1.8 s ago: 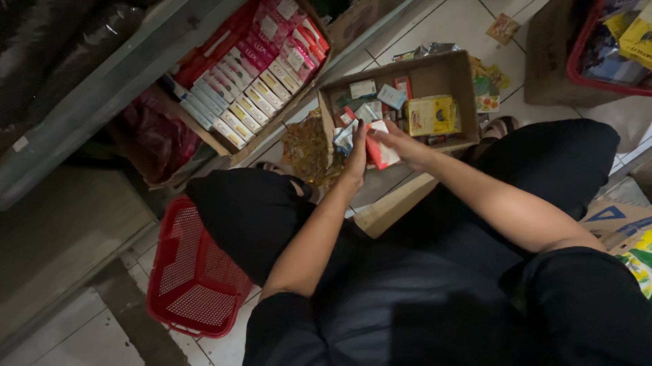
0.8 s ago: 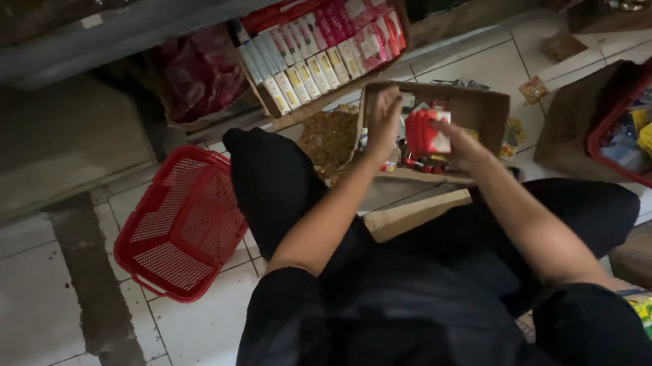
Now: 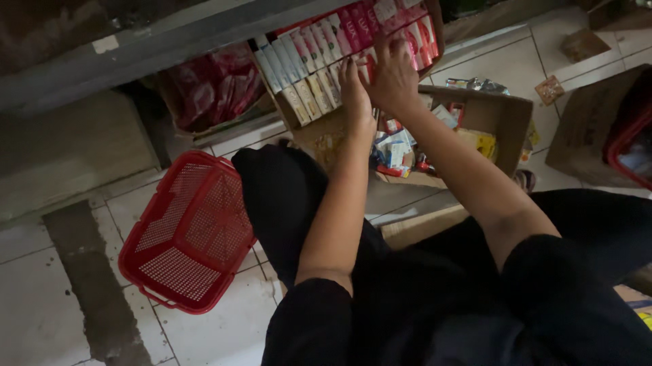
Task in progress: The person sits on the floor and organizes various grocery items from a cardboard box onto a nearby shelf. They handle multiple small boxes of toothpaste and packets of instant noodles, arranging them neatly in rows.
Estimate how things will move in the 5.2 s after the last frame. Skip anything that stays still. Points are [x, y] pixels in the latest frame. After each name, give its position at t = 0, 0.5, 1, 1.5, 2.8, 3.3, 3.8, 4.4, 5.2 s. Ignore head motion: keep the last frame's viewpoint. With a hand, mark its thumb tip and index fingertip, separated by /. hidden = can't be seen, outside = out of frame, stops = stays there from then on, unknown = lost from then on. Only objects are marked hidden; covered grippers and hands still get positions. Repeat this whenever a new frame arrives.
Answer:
stack of red and white soap boxes: [371, 67] [375, 72] [376, 71] [382, 67] [408, 52] [383, 81] [395, 70] [381, 81] [381, 81]
pink soap box: [399, 55] [399, 55] [398, 49] [435, 64] [387, 71] [373, 29] hidden hidden hidden
bunch of blue and white soap boxes: [395, 147] [395, 147] [395, 147] [395, 147] [395, 147] [395, 147] [395, 147] [399, 152] [384, 154]
left hand: [350, 63]/[349, 55] [360, 71]/[343, 64] [369, 75]/[347, 69] [392, 71]/[361, 63] [372, 71]/[372, 69] [376, 77]/[357, 61] [391, 85]/[375, 61] [410, 147]/[402, 130] [401, 166]/[385, 156]
right hand: [357, 68]/[381, 31] [407, 65]/[409, 43] [399, 59]/[404, 41] [441, 72]/[452, 49] [397, 90]/[398, 60] [384, 41]/[379, 16] [447, 91]/[452, 71] [429, 163]/[431, 155] [408, 172]/[413, 162]

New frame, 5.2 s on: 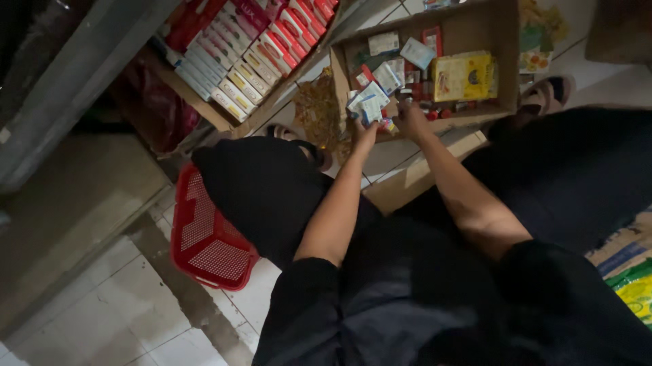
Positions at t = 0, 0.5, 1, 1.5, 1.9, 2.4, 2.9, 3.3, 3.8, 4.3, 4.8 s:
bunch of blue and white soap boxes: [369, 101] [365, 103] [365, 101] [363, 106] [366, 107] [372, 96] [381, 97] [392, 91] [381, 97] [385, 98] [395, 95]
left hand: [381, 113]/[365, 106] [373, 110]/[361, 104] [369, 111]/[357, 104] [365, 111]/[357, 105] [370, 115]/[361, 106] [373, 101]/[373, 96] [375, 90]/[383, 83] [374, 93]/[387, 84] [359, 90]/[384, 75] [370, 94]/[381, 79] [363, 91]/[381, 79]
right hand: [392, 116]/[396, 103] [389, 90]/[396, 75] [385, 102]/[385, 96] [367, 123]/[376, 95] [369, 123]/[368, 98] [373, 113]/[377, 100] [392, 101]/[395, 75] [424, 82]/[415, 73] [468, 53]/[436, 46] [425, 108]/[409, 87] [432, 98]/[420, 70]

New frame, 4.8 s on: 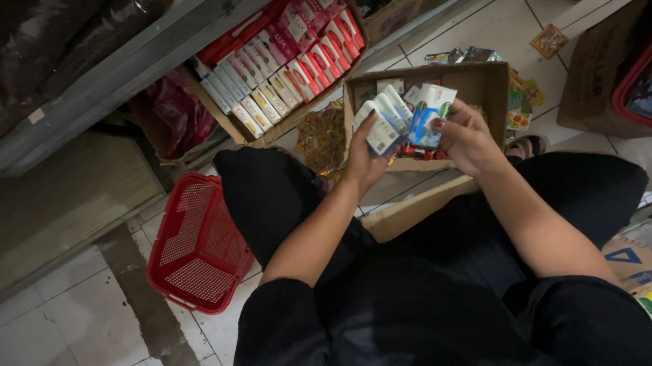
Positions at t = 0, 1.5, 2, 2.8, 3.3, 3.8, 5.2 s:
bunch of blue and white soap boxes: [401, 120] [399, 126] [405, 126] [407, 130] [405, 126] [406, 126] [414, 134]
left hand: [371, 115]/[388, 107] [367, 113]/[401, 107] [383, 120]/[388, 104] [384, 121]/[395, 113] [400, 133]/[401, 117] [398, 131]/[388, 112] [393, 119]/[394, 107]
right hand: [437, 123]/[427, 100] [436, 117]/[413, 117] [440, 115]/[414, 116] [423, 130]/[418, 106] [429, 117]/[416, 103] [422, 128]/[422, 105] [436, 114]/[413, 116]

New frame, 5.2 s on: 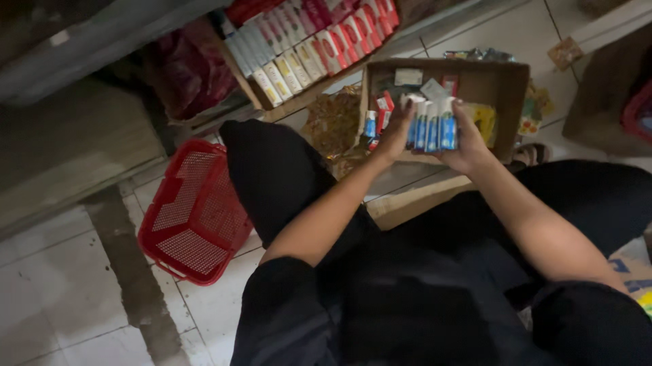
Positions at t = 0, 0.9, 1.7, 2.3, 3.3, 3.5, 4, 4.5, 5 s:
bunch of blue and white soap boxes: [430, 125] [402, 96] [387, 102] [378, 94] [314, 48] [308, 50] [316, 59] [311, 55] [305, 65]
left hand: [412, 107]/[411, 97] [410, 125]/[380, 73] [382, 107]/[363, 70] [388, 116]/[341, 69] [299, 59]/[293, 45] [302, 59]/[287, 47] [300, 65]/[278, 53] [300, 64]/[273, 58] [390, 87]/[366, 50]
right hand: [457, 106]/[433, 107] [428, 115]/[443, 64] [401, 124]/[412, 69] [402, 115]/[407, 78] [308, 68]/[330, 21] [306, 64]/[326, 21] [332, 76]/[331, 48] [374, 90]/[373, 67] [460, 100]/[467, 84]

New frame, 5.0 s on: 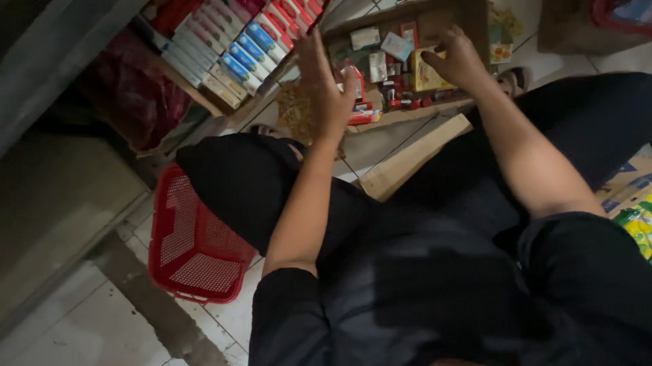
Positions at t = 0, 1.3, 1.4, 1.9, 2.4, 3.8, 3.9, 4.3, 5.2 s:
light blue baby soap bar: [396, 46] [396, 46] [396, 46] [392, 44] [387, 57] [410, 74] [410, 74] [411, 74] [404, 83]
left hand: [346, 63]/[310, 33] [366, 149]/[353, 125] [370, 150]/[357, 128] [372, 151]/[361, 129] [377, 136]/[366, 116] [384, 79]/[388, 78] stops
right hand: [423, 57]/[426, 38] [372, 121]/[372, 107] [368, 119]/[368, 106] [400, 65]/[407, 48] [387, 66]/[397, 58] [431, 77]/[425, 62] [432, 75]/[425, 61] [431, 77]/[424, 62] [419, 94]/[412, 78]

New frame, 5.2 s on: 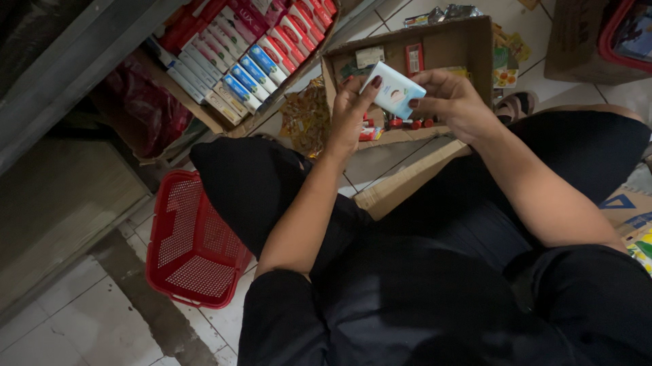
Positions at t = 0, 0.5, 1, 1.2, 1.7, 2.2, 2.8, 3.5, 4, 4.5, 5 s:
light blue baby soap bar: [393, 90] [392, 92] [364, 85] [341, 86] [316, 93] [309, 103] [306, 101] [302, 98] [303, 99] [309, 97] [321, 102]
left hand: [374, 85]/[380, 83] [374, 86]/[381, 84] [362, 78]/[375, 67] [337, 76]/[346, 65] [287, 86]/[308, 67] [278, 92]/[302, 78] [275, 94]/[300, 79] [269, 91]/[296, 75] [272, 92]/[299, 77] [279, 90]/[303, 77] [292, 91]/[317, 81]
right hand: [415, 103]/[408, 85] [412, 107]/[407, 89] [400, 113]/[392, 96] [389, 112]/[382, 100] [369, 144]/[371, 129] [358, 144]/[365, 136] [361, 110]/[377, 102] [348, 104]/[357, 90] [353, 105]/[367, 89] [351, 108]/[364, 93] [358, 88]/[353, 90]

